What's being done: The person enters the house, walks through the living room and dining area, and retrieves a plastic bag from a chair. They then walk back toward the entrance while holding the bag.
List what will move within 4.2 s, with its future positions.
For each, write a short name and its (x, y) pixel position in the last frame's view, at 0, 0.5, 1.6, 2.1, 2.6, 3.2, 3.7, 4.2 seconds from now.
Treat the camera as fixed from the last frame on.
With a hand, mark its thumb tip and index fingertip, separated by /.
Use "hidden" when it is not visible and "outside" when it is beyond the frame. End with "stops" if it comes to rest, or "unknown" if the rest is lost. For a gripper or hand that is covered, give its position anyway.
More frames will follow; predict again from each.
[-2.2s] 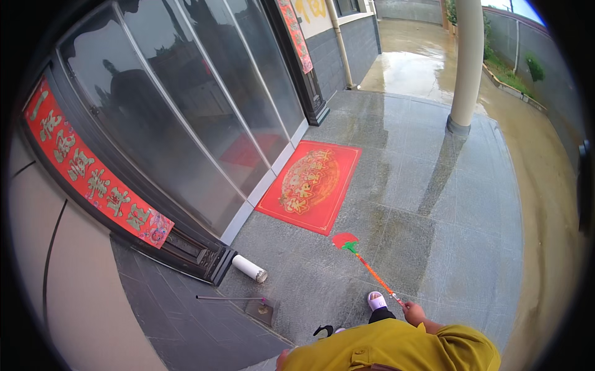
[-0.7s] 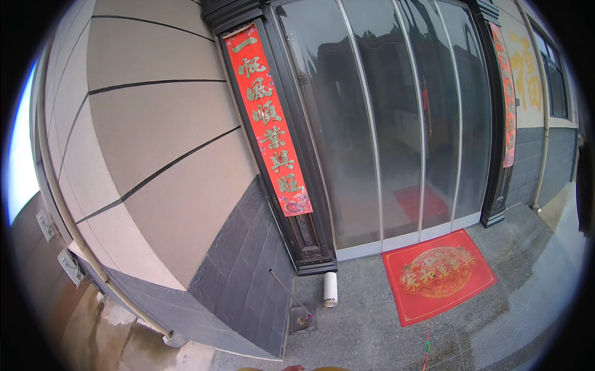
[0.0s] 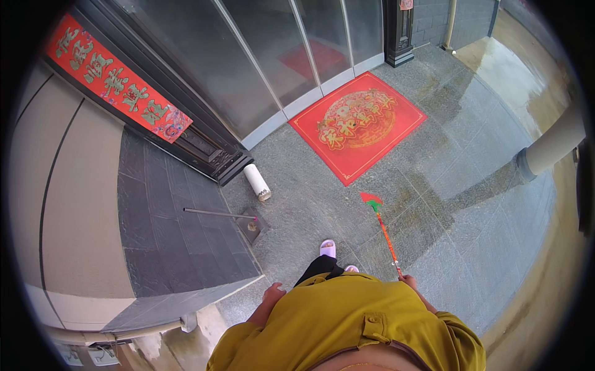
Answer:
red and green fly swatter: (383, 228) (381, 215) (388, 95) (401, 78) (399, 66) (387, 59) (390, 71) (369, 82)
clear plastic door curtain: (271, 51) (271, 51) (271, 51) (271, 51) (250, 1) (251, 7) (242, 27) (212, 76)
left hand: (286, 291)/(280, 283) (281, 250)/(277, 245) (296, 48)/(291, 44) (282, 10)/(280, 8) (275, 6)/(274, 5) (273, 6)/(268, 4) (299, 23)/(292, 24) (271, 40)/(262, 43)
right hand: (400, 272)/(401, 282) (399, 253)/(401, 260) (407, 125)/(409, 130) (405, 99)/(406, 104) (407, 81)/(409, 87) (404, 71)/(406, 77) (408, 82)/(410, 87) (405, 80)/(404, 83)

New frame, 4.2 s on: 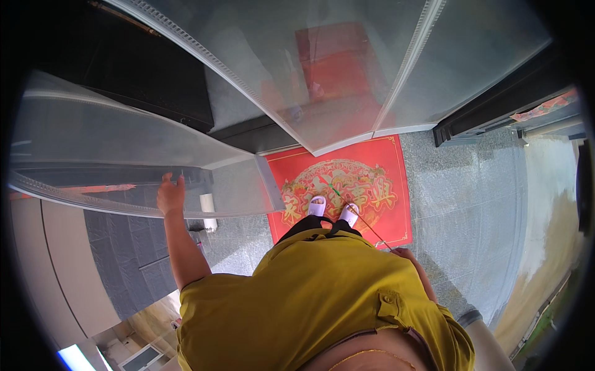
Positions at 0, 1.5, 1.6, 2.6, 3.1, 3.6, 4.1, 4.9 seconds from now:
red and green fly swatter: (354, 211) (259, 40) (276, 38) (338, 61) (370, 77) outside outside (277, 5)
clear plastic door curtain: (139, 158) (125, 189) (138, 190) (138, 137) (144, 145) (150, 153) (158, 162) (158, 162)
left hand: (182, 176)/(172, 173) (106, 197)/(103, 203) (106, 201)/(102, 206) (225, 126)/(224, 127) (245, 66)/(245, 68) (249, 72)/(249, 75) (338, 86)/(336, 93) (337, 73)/(337, 82)
right hand: (390, 255)/(388, 252) (275, 85)/(281, 90) (290, 82)/(296, 87) (379, 128)/(382, 129) (393, 118)/(396, 134) (384, 14)/(387, 24) outside outside

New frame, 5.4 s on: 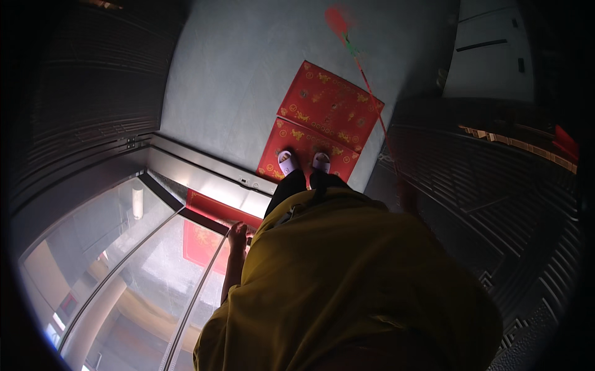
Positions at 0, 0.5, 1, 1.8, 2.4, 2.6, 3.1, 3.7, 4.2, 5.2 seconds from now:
red and green fly swatter: (365, 81) (388, 64) (398, 32) (427, 9) (433, 2) (444, 10) outside outside outside hidden
left hand: (246, 227)/(243, 223) (237, 192)/(234, 189) (251, 149)/(248, 147) (258, 76)/(252, 76) (281, 48)/(276, 46) (295, 36)/(290, 34) (313, 12)/(308, 10) outside outside outside
right hand: (400, 175)/(397, 182) (408, 163)/(403, 169) (425, 119)/(421, 127) (438, 91)/(432, 99) (435, 75)/(428, 83) (442, 79)/(436, 86) (443, 53)/(437, 59) (451, 5)/(447, 8) outside unknown

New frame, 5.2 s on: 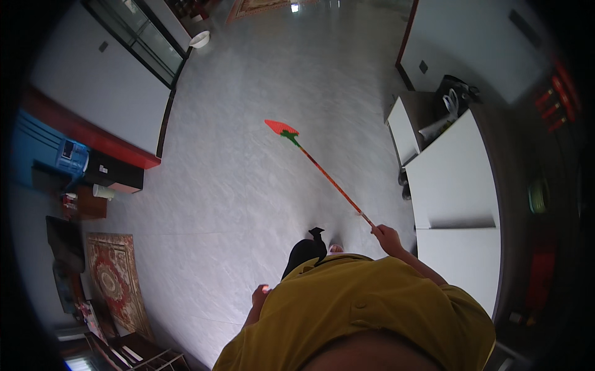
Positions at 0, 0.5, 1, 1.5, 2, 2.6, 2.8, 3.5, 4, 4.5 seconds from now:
red and green fly swatter: (317, 166) (311, 107) (315, 61) (280, 33) (280, 19) (260, 3) (260, 0) outside outside outside
left hand: (271, 292)/(267, 287) (262, 185)/(258, 181) (270, 129)/(267, 130) (258, 88)/(254, 90) (263, 47)/(261, 50) (248, 40)/(246, 43) (247, 20)/(245, 21) (247, 16)/(245, 19) (231, 4)/(229, 6) (231, 7)/(230, 10)
right hand: (373, 231)/(374, 233) (358, 152)/(360, 154) (354, 88)/(356, 92) (315, 42)/(318, 47) (308, 23)/(311, 27) (285, 3)/(287, 6) outside/(287, 0) outside outside outside

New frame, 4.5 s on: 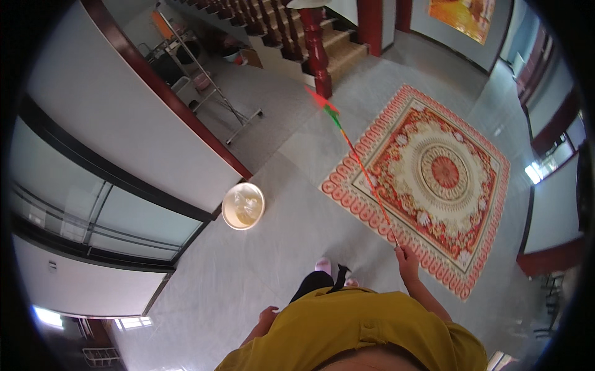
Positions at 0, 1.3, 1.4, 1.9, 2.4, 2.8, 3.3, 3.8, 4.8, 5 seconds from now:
red and green fly swatter: (353, 152) (283, 39) (281, 47) (266, 57) (241, 52) (236, 51) (235, 52) (228, 48) (265, 91) (258, 108)
left hand: (280, 313)/(277, 309) (278, 171)/(275, 175) (275, 163)/(272, 167) (255, 106)/(252, 109) (262, 109)/(259, 114) (261, 109)/(260, 114) (253, 113)/(252, 118) (241, 111)/(239, 114) (289, 102)/(290, 108) (311, 115)/(313, 121)
right hand: (400, 249)/(398, 250) (331, 77)/(330, 81) (321, 71)/(321, 76) (303, 66)/(305, 70) (283, 53)/(284, 57) (272, 53)/(274, 57) (267, 56)/(269, 60) (259, 53)/(260, 57) (267, 64)/(269, 65) (256, 76)/(258, 79)

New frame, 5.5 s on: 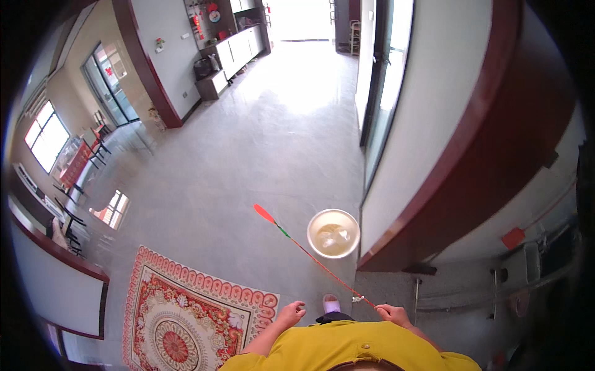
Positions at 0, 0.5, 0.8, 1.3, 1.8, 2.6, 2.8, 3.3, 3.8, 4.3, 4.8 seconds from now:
red and green fly swatter: (307, 252) (242, 197) (217, 175) (236, 130) (248, 96) (299, 73) (299, 67) (298, 57) (310, 47) (313, 43) (333, 40)
left hand: (303, 312)/(300, 305) (235, 300)/(232, 300) (212, 241)/(208, 239) (238, 181)/(237, 180) (227, 163)/(224, 165) (266, 108)/(265, 109) (257, 109)/(256, 111) (280, 71)/(280, 72) (283, 73)/(283, 75) (294, 57)/(294, 57) (309, 53)/(308, 54)
right hand: (380, 309)/(378, 306) (312, 230)/(312, 229) (276, 200)/(277, 200) (280, 146)/(282, 148) (280, 109)/(281, 111) (310, 86)/(311, 88) (309, 78)/(310, 81) (308, 64)/(309, 66) (318, 53)/(319, 56) (321, 47)/(322, 49) (338, 45)/(339, 46)

